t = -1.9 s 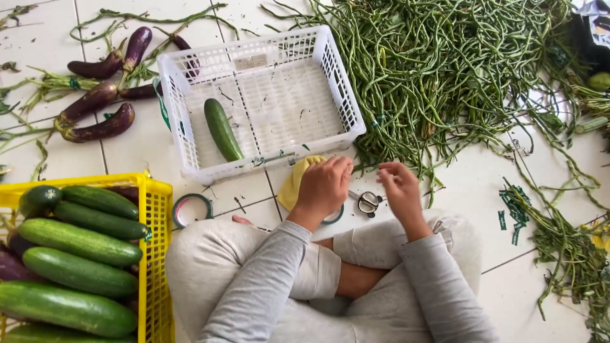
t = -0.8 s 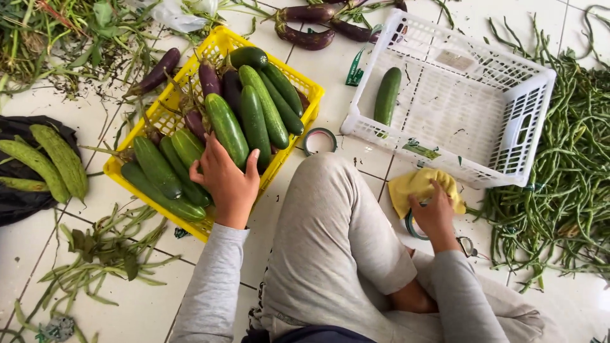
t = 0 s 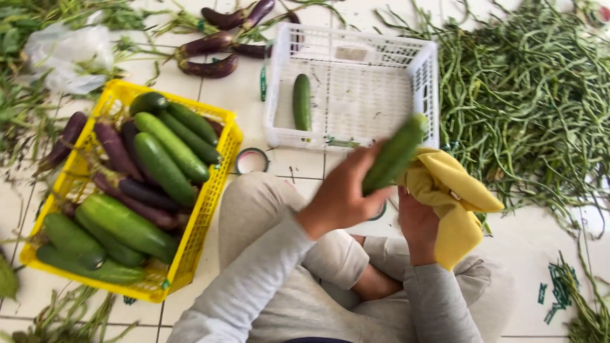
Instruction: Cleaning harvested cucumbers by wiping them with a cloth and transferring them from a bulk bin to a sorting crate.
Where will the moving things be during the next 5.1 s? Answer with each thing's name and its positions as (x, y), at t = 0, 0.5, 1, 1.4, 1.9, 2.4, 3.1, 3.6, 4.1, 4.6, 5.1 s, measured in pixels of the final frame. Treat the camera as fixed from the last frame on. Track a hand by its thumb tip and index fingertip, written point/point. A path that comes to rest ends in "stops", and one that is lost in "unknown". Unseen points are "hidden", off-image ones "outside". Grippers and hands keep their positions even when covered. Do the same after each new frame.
large green cucumber: (394, 155) (404, 205) (383, 168) (392, 205) (381, 209) (399, 204) (403, 196) (367, 154) (393, 187) (381, 169) (346, 149)
yellow cloth: (450, 198) (445, 174) (382, 196) (424, 198) (423, 198) (439, 195) (469, 180) (372, 196) (407, 196) (384, 203) (367, 208)
left hand: (394, 195)/(389, 140) (393, 177)/(404, 165) (379, 164)/(386, 153) (408, 201)/(410, 177) (398, 203)/(400, 193) (406, 217)/(411, 190) (411, 195)/(418, 176) (347, 149)/(346, 132) (405, 198)/(394, 162) (378, 173)/(372, 141) (337, 145)/(322, 130)
right hand: (452, 188)/(442, 169) (470, 169)/(468, 167) (369, 194)/(410, 166) (423, 181)/(431, 166) (415, 183)/(430, 172) (444, 179)/(454, 174) (422, 175)/(451, 159) (364, 200)/(385, 161) (414, 192)/(409, 184) (379, 191)/(372, 187) (358, 197)/(358, 182)

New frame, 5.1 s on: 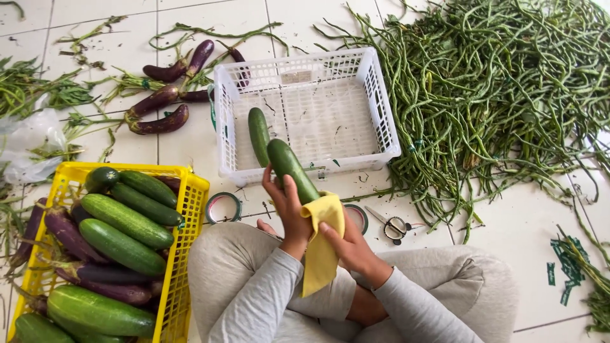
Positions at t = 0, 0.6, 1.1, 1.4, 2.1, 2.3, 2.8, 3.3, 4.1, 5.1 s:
large green cucumber: (295, 178) (345, 209) (360, 276) (362, 298) (310, 307) (307, 305) (351, 332) outside (341, 330) (308, 301)
yellow cloth: (322, 236) (395, 228) (413, 267) (408, 282) outside outside (367, 300) outside outside outside
left hand: (286, 177)/(271, 165) (330, 215)/(296, 183) (355, 287)/(329, 270) (374, 333)/(339, 299) (285, 301)/(309, 266) (307, 303)/(318, 281) outside/(355, 314) outside outside (349, 318)/(307, 292)
right hand: (319, 223)/(317, 207) (392, 219)/(399, 207) (429, 252)/(419, 244) (423, 267)/(411, 255) (348, 333)/(351, 325) (365, 334)/(365, 326) (378, 294)/(381, 279) (420, 331)/(408, 326) (369, 291)/(351, 289) (345, 309)/(338, 320)

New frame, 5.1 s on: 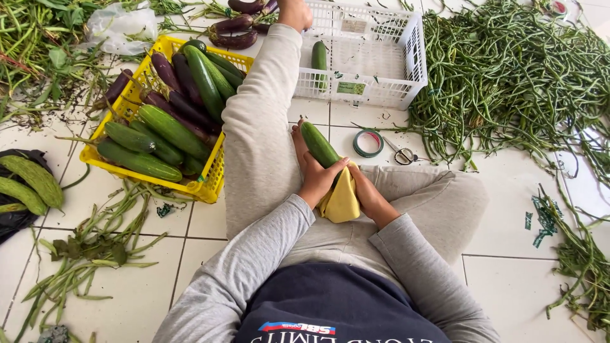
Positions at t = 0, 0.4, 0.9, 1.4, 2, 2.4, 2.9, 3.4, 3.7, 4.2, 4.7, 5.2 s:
large green cucumber: (322, 151) (326, 149) (331, 148) (328, 150) (334, 133) (354, 156) (368, 186) (362, 148) (351, 147) (366, 147) (356, 147) (355, 146)
yellow cloth: (341, 196) (344, 198) (348, 193) (361, 166) (343, 150) (360, 156) (399, 155) (400, 162) (386, 173) (381, 185) (376, 181) (374, 179)
left hand: (351, 160)/(321, 152) (356, 165)/(324, 151) (360, 163)/(330, 149) (350, 155)/(319, 147) (325, 134)/(301, 114) (352, 154)/(354, 148) (381, 191)/(375, 165) (317, 133)/(309, 120) (357, 148)/(346, 132) (383, 161)/(368, 140) (370, 157)/(348, 139) (368, 159)/(342, 132)
right hand: (348, 158)/(340, 174) (352, 156)/(338, 171) (355, 155)/(341, 167) (380, 146)/(370, 156) (334, 165)/(343, 133) (358, 155)/(380, 128) (414, 142)/(411, 136) (418, 148)/(409, 144) (412, 149)/(387, 142) (400, 150)/(385, 149) (392, 149)/(377, 149) (390, 150)/(377, 151)

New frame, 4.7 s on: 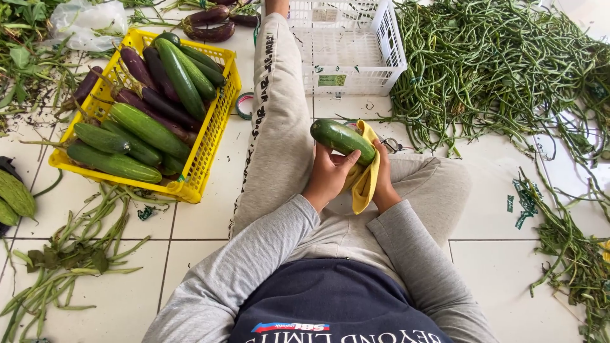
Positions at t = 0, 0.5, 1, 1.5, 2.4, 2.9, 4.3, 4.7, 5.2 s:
large green cucumber: (343, 141) (342, 140) (352, 141) (361, 150) (341, 150) (337, 145) (308, 157) (326, 158) (327, 155)
yellow cloth: (365, 173) (363, 172) (355, 192) (369, 169) (354, 164) (347, 159) (368, 168) (379, 155) (360, 127)
left hand: (357, 150)/(335, 133) (355, 152)/(328, 126) (367, 144)/(351, 132) (388, 163)/(360, 140) (361, 168)/(342, 147) (352, 171)/(340, 146) (314, 160)/(311, 155) (330, 171)/(322, 158) (326, 176)/(316, 157)
right hand: (379, 141)/(365, 142) (378, 142)/(365, 144) (368, 140)/(342, 152) (375, 150)/(382, 134) (348, 152)/(365, 129) (349, 162)/(352, 132) (382, 176)/(383, 135) (389, 157)/(392, 123) (380, 107)/(378, 91)

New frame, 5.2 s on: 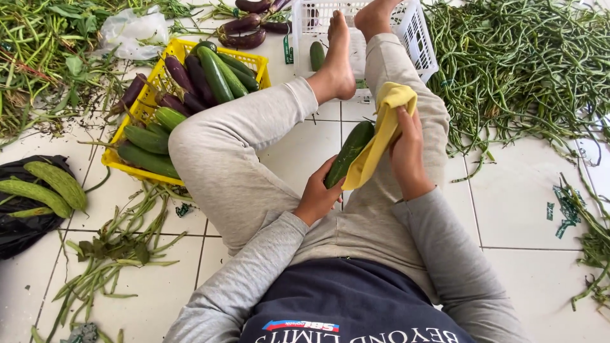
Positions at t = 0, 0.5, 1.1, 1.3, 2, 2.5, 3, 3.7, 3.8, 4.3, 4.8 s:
large green cucumber: (350, 155) (355, 158) (364, 144) (349, 110) (317, 134) (351, 172) (372, 157) (358, 139) (360, 139) (356, 141) (363, 149)
yellow cloth: (383, 129) (383, 138) (396, 145) (380, 146) (334, 167) (370, 155) (394, 145) (354, 136) (360, 127) (344, 146) (375, 137)
left hand: (348, 176)/(339, 157) (354, 173)/(328, 145) (357, 161)/(338, 127) (341, 106)/(326, 89) (296, 124)/(320, 122) (362, 158)/(360, 135) (374, 187)/(366, 170) (352, 164)/(343, 151) (353, 162)/(342, 152) (357, 168)/(346, 156) (360, 175)/(348, 158)
right hand: (403, 108)/(402, 92) (395, 116)/(390, 126) (412, 121)/(400, 127) (390, 130)/(383, 138) (319, 166)/(329, 127) (364, 133)/(368, 135) (401, 126)/(409, 130) (340, 165)/(331, 133) (352, 153)/(347, 117) (341, 174)/(325, 142) (369, 150)/(364, 116)

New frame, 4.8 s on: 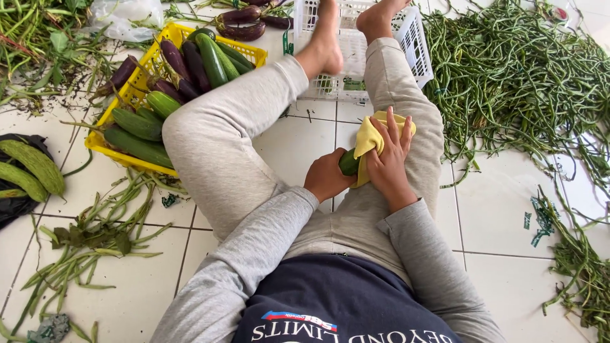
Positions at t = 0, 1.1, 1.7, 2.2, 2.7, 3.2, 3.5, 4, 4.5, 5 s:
large green cucumber: (364, 151) (358, 140) (364, 141) (353, 149) (363, 137) (336, 130) (335, 134) (358, 165) (358, 139) (362, 145)
yellow cloth: (376, 139) (372, 115) (384, 115) (375, 124) (399, 140) (357, 172) (354, 164) (367, 125) (402, 134) (378, 140)
left hand: (359, 176)/(348, 159) (358, 166)/(344, 157) (358, 164)/(349, 155) (349, 147)/(353, 142) (303, 130)/(350, 139) (353, 150)/(337, 128) (333, 128)/(335, 126) (377, 181)/(366, 134) (349, 135)/(354, 131) (357, 165)/(354, 133)
right hand: (371, 151)/(368, 118) (371, 128)/(359, 99) (379, 114)/(397, 86) (369, 139)/(375, 105) (419, 115)/(410, 119) (369, 136)/(367, 161) (368, 132)/(367, 149) (372, 130)/(380, 125) (432, 122)/(419, 116) (375, 135)/(379, 109)

